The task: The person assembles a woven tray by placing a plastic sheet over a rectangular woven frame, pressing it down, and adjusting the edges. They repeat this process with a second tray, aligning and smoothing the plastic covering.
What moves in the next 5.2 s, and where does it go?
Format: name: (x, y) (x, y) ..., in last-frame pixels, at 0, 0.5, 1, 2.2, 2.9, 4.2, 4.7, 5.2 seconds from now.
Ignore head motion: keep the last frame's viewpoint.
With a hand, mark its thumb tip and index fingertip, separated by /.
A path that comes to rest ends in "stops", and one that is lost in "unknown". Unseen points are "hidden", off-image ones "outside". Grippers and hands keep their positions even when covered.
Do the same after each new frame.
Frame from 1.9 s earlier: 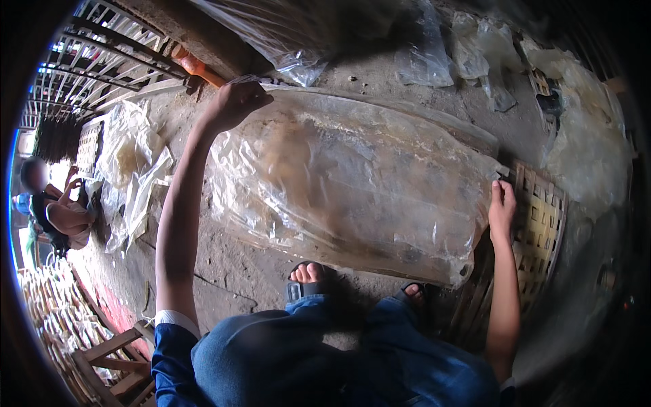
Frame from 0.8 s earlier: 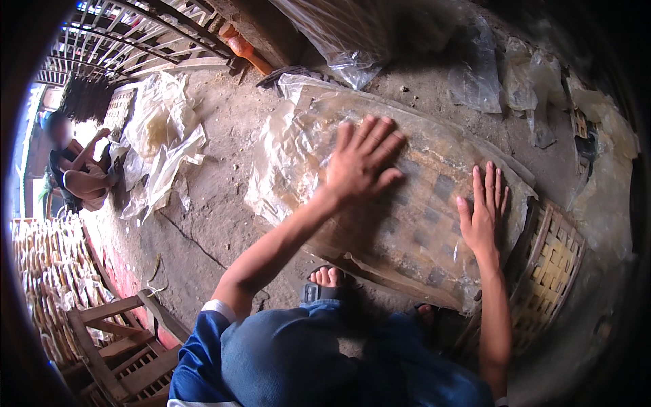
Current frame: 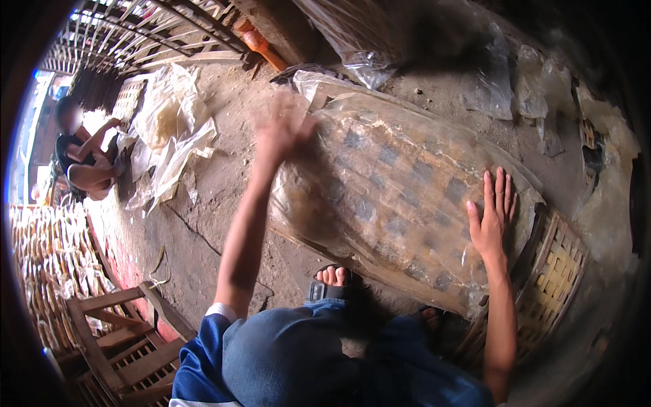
translucent plastic sheet: (399, 191) (394, 189) (411, 195) (418, 209) (404, 207) (411, 210) (419, 209) (421, 208)
left hand: (313, 125)/(294, 103) (433, 213)/(449, 168) (333, 126)/(320, 85) (421, 204)/(424, 157) (280, 133)/(259, 110) (398, 224)/(404, 184) stops

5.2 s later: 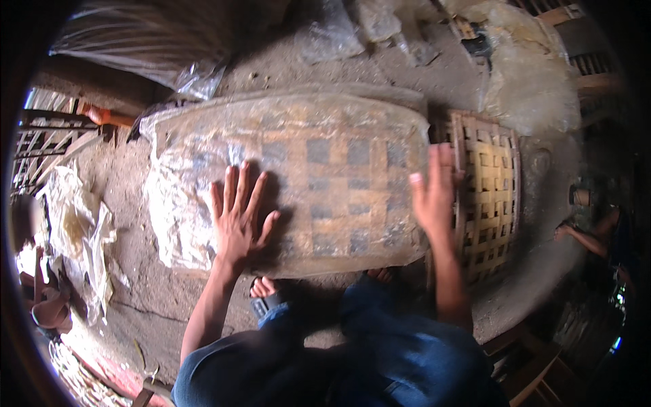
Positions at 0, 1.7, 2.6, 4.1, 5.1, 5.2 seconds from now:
right hand: (414, 174)/(434, 147) (362, 177)/(375, 142) (358, 177)/(371, 143) (363, 179)/(376, 142) (352, 158)/(360, 126) (386, 150)/(399, 127)

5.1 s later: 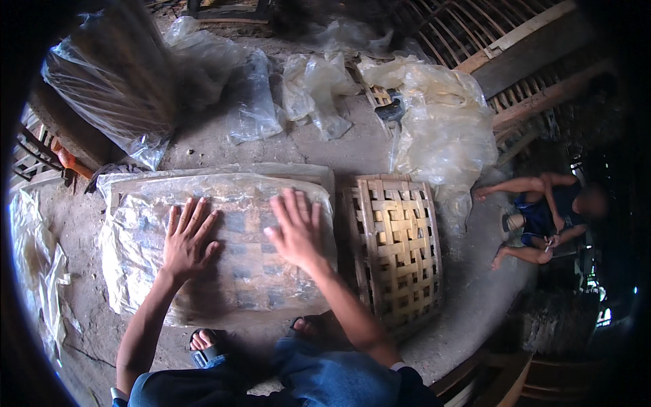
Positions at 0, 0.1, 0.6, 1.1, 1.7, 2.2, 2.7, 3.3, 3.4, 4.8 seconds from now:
woven bamboo tray: (399, 250) (399, 250) (399, 250) (399, 250) (399, 250) (399, 250) (399, 250) (403, 253) (402, 253) (436, 216)
left hand: (217, 243)/(214, 211) (216, 243)/(213, 211) (217, 245)/(215, 214) (142, 227)/(135, 201) (107, 223)/(102, 213) (102, 225)/(100, 214) (94, 218)/(89, 206) (210, 259)/(202, 221) stops
right hand: (271, 227)/(278, 198) (301, 218)/(314, 197) (260, 237)/(268, 204) (302, 228)/(314, 202) (329, 220)/(333, 212) (332, 220)/(335, 212) (339, 218)/(341, 211) (366, 251)/(389, 239) (366, 251)/(387, 239) (432, 233)/(431, 221)

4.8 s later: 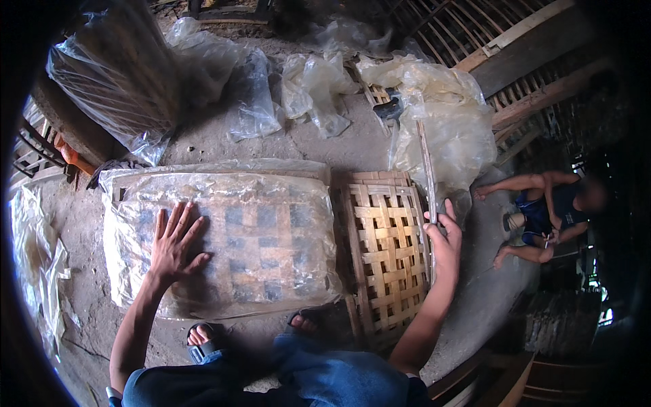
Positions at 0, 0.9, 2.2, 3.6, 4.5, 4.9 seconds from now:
woven bamboo tray: (431, 209) (423, 208) (390, 236) stops
left hand: (208, 257)/(199, 218) (209, 255)/(198, 217) (203, 254)/(197, 218) (203, 254)/(197, 219) (195, 254)/(192, 227) (68, 286)/(33, 213)
right hand: (428, 227)/(427, 215) (421, 226)/(418, 214) (351, 248)/(361, 240) (380, 229)/(378, 228) (425, 293)/(431, 292) (357, 249)/(372, 235)

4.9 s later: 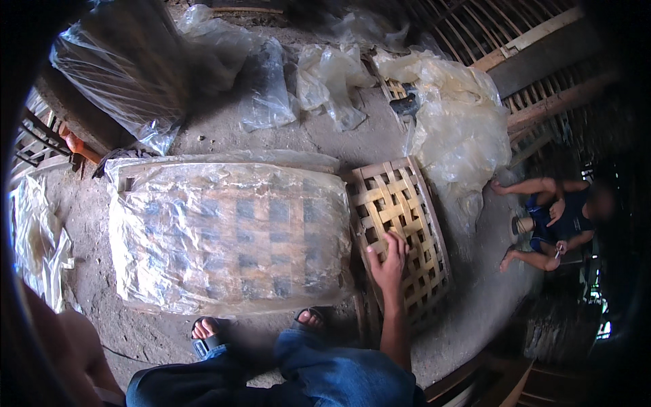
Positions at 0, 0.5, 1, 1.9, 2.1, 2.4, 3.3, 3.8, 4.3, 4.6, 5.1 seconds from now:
woven bamboo tray: (401, 234) (404, 229) (410, 233) (472, 178) (471, 173) (470, 174) (431, 146) (378, 146) (247, 201) (243, 204) (246, 230)
left hand: (72, 292)/(32, 213) (116, 240)/(100, 194) (104, 248)/(89, 203) unknown
right hand: (370, 247)/(385, 234) (362, 256)/(370, 238) (395, 251)/(405, 236) (544, 204)/(552, 182) (541, 207)/(546, 176) (535, 198)/(544, 168) (538, 158)/(540, 130) (498, 90)/(510, 77) (394, 146)/(411, 116) (419, 187)/(426, 176) (374, 179)/(377, 178)

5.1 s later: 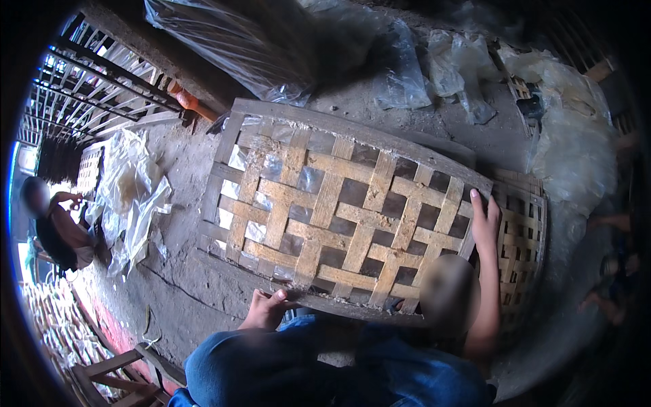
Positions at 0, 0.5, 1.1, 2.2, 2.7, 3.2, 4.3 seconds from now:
left hand: (281, 288)/(289, 284) (290, 285)/(298, 299) (288, 255)/(287, 254) (404, 188)/(404, 179) (278, 98)/(281, 90) (207, 145)/(202, 142) (369, 155)/(383, 155)
right hand: (472, 189)/(477, 188) (463, 183)/(479, 185) (471, 204)/(477, 196) (441, 225)/(446, 216) (444, 225)/(448, 216) (418, 193)/(423, 187) (406, 181)/(412, 181)

